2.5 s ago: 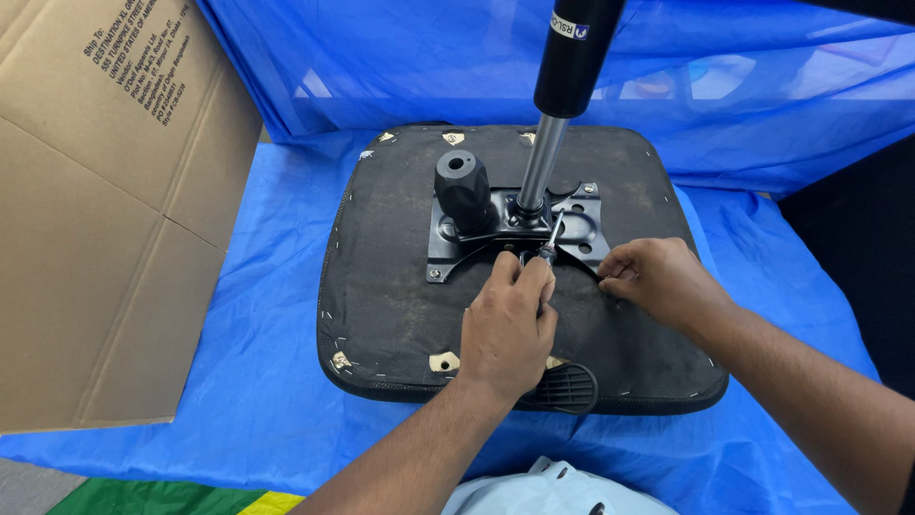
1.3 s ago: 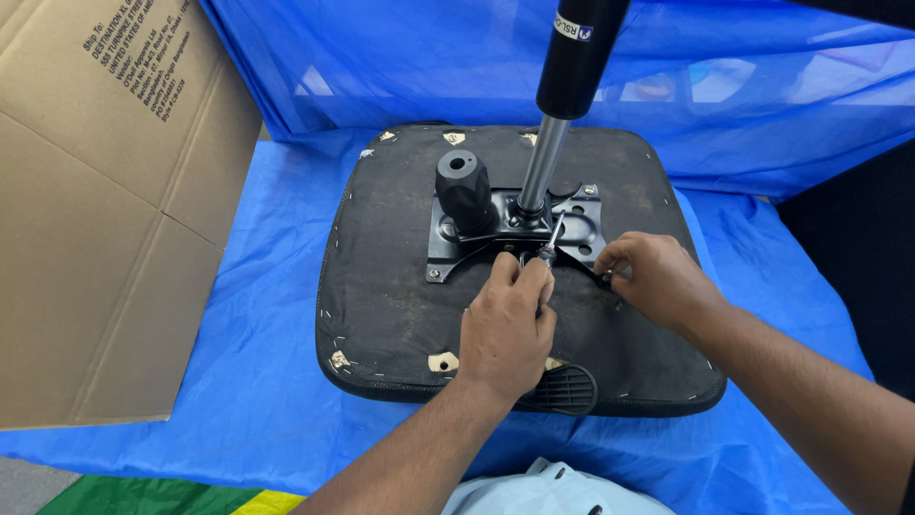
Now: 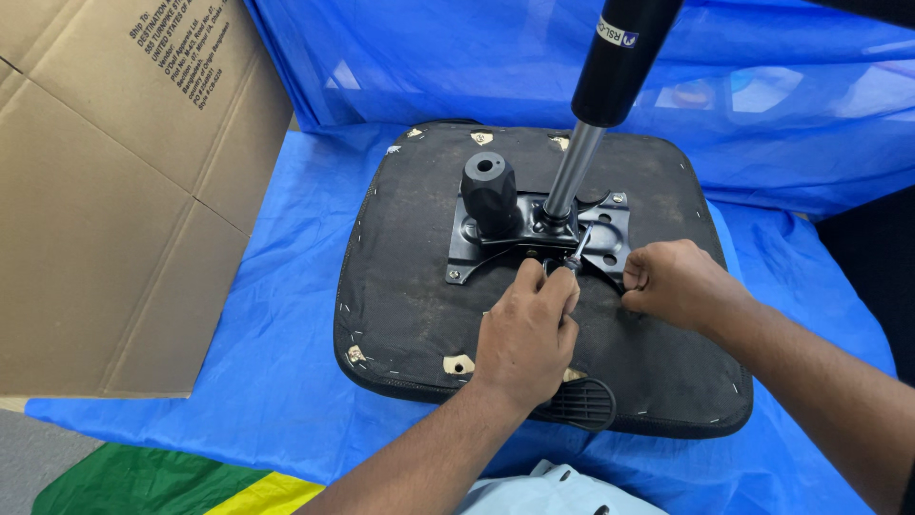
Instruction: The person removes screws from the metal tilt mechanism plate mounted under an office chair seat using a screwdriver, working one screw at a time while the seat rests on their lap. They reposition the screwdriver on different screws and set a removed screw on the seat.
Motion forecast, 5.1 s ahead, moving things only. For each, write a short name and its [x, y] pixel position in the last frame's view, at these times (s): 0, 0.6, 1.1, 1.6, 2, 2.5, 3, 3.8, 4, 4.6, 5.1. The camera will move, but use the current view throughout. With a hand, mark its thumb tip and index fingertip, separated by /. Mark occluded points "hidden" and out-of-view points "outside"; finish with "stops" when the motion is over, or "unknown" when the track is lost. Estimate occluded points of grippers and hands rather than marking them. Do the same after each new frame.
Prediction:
black-handled screwdriver: [572, 263] [572, 263] [574, 264] [574, 263] [574, 264] [575, 265] [573, 265] [536, 256] [423, 258] [409, 244] [417, 229]
metal screw: hidden hidden [634, 290] [636, 289] [636, 288] [633, 291] [657, 281] [613, 307] stops
left hand: [563, 312]/[561, 313] [564, 311]/[560, 312] [563, 310]/[562, 311] [565, 311]/[561, 311] [566, 311]/[563, 309] [565, 312]/[563, 311] [564, 311]/[562, 312] [541, 283]/[537, 260] [436, 235]/[430, 245] [409, 204]/[396, 222] [429, 191]/[410, 208]
right hand: [636, 302]/[644, 293] [635, 295]/[626, 283] [635, 300]/[628, 283] [648, 304]/[634, 286] [644, 298]/[624, 275] [642, 292]/[643, 285] [663, 289]/[657, 271] [630, 304]/[620, 282] [624, 284]/[615, 269] [469, 274]/[459, 256] [453, 281]/[452, 272]

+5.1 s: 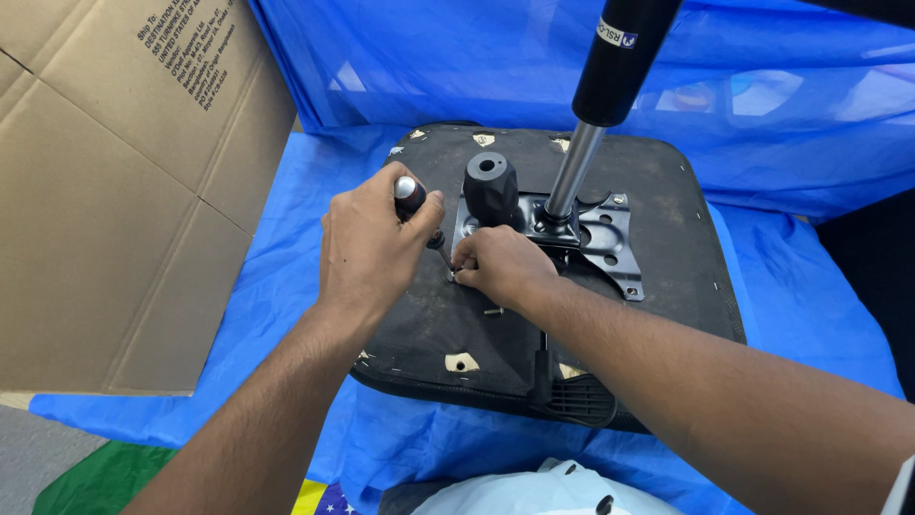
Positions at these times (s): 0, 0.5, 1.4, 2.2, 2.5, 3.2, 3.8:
black-handled screwdriver: [427, 229] [449, 207] [451, 229] [456, 249] [453, 232] hidden hidden
left hand: [439, 191]/[420, 208] [464, 189]/[446, 164] [452, 171]/[436, 165] [450, 177]/[428, 178] [458, 172]/[441, 175] [451, 173]/[435, 176] [467, 163]/[442, 174]

